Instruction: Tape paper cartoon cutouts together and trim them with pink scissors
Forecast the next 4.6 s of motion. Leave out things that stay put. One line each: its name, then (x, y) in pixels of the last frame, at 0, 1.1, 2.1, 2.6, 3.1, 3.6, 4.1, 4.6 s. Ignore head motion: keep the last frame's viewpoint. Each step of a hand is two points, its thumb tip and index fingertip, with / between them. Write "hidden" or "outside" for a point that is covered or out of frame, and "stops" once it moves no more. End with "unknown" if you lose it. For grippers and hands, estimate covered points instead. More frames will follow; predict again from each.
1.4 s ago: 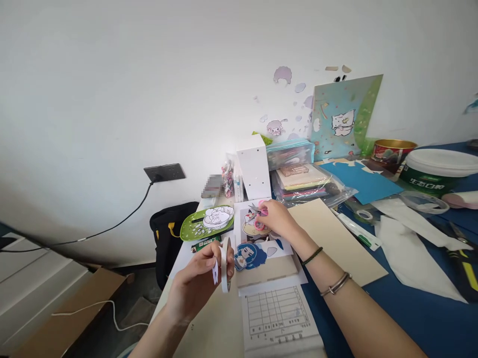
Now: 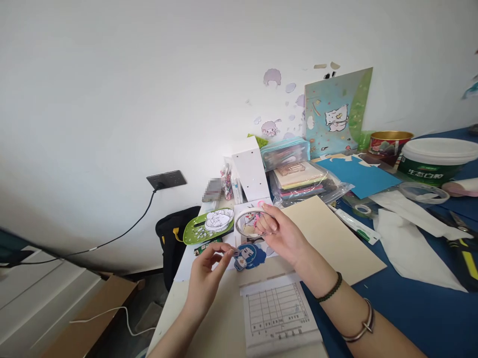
thin white tape roll: (252, 224) (235, 231) (199, 268) stops
blue paper sheet with cut edge: (358, 175) (358, 175) (358, 175) (358, 175) (346, 169) (351, 151) (352, 145) (307, 211)
left hand: (232, 252)/(231, 255) (220, 251)/(218, 231) (220, 279)/(227, 271) (268, 285)/(281, 289) (306, 341)/(315, 345) (313, 331)/(315, 334) (282, 308)/(298, 323) (268, 283)/(281, 289)
right hand: (262, 204)/(276, 228) (241, 230)/(242, 242) (258, 217)/(256, 226) (283, 191)/(278, 199) (355, 178)/(361, 172) (365, 163)/(373, 154) (441, 173)/(436, 162) (378, 239)/(362, 223)

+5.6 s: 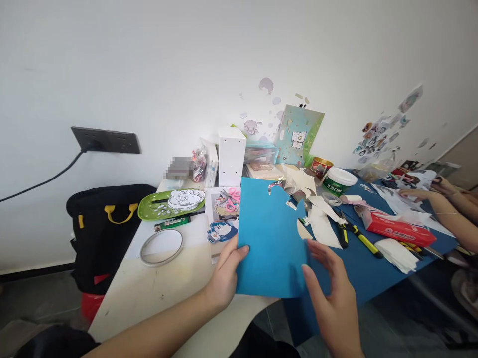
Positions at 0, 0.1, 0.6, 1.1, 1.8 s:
blue paper sheet with cut edge: (270, 239) (270, 239) (311, 225) (306, 221) (306, 223)
left hand: (248, 244)/(256, 230) (248, 245)/(256, 231) (259, 252)/(252, 272) (256, 268)/(259, 288) (256, 267)/(254, 289)
right hand: (306, 266)/(311, 246) (304, 264)/(305, 247) (331, 270)/(343, 286) (336, 262)/(340, 269) (334, 259)/(330, 263)

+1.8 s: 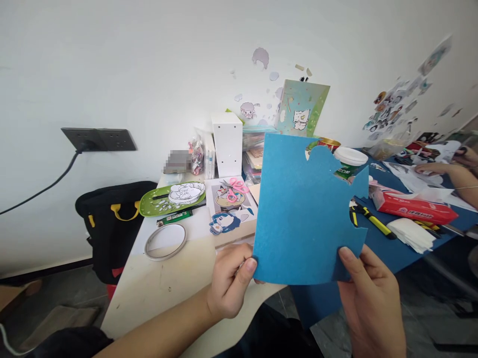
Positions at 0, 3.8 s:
blue paper sheet with cut edge: (309, 211) (257, 289)
left hand: (255, 261)/(256, 283) (253, 231)/(256, 223)
right hand: (342, 247)/(338, 250) (334, 279)/(316, 268)

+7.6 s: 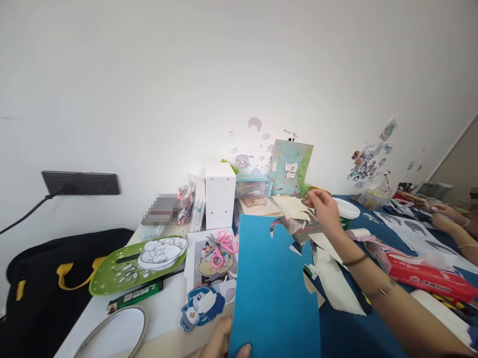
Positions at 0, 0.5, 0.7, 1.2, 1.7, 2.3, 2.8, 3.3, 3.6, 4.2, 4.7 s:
blue paper sheet with cut edge: hidden (267, 286) (267, 288) (211, 236) (284, 207) (269, 221) stops

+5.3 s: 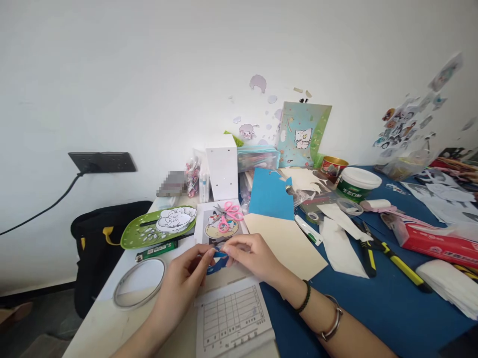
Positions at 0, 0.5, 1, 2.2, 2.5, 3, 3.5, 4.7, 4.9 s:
small white paper cutout: (217, 254) (217, 256) (215, 261) hidden hidden (195, 247) (221, 256) stops
left hand: (217, 251)/(216, 261) (218, 253)/(219, 261) (218, 250)/(219, 267) (202, 252)/(214, 233) (200, 244)/(209, 240) (202, 245)/(206, 246) (222, 254)/(223, 273) (219, 256)/(217, 265) (218, 255)/(217, 265)
right hand: (223, 250)/(220, 255) (223, 255)/(221, 260) (228, 245)/(230, 252) (231, 243)/(231, 248) (234, 241)/(233, 246) (238, 237)/(234, 241) (234, 257)/(222, 260) (230, 255)/(230, 266) (227, 256)/(227, 260)

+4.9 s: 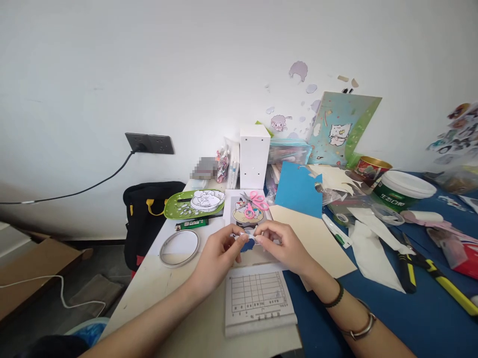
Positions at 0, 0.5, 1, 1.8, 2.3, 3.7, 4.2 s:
small white paper cutout: (251, 237) (252, 237) (251, 236) (252, 239) (252, 238) (261, 225) (233, 221)
left hand: (250, 234)/(247, 243) (253, 239)/(252, 244) (253, 238)/(252, 242) (250, 242)/(252, 247) (250, 241)/(252, 247) (204, 203)/(206, 206) (247, 274)/(251, 291)
right hand: (257, 237)/(255, 241) (260, 235)/(256, 232) (260, 237)/(251, 237) (256, 239)/(250, 240) (256, 238)/(250, 241) (266, 226)/(262, 226) (240, 222)/(237, 223)

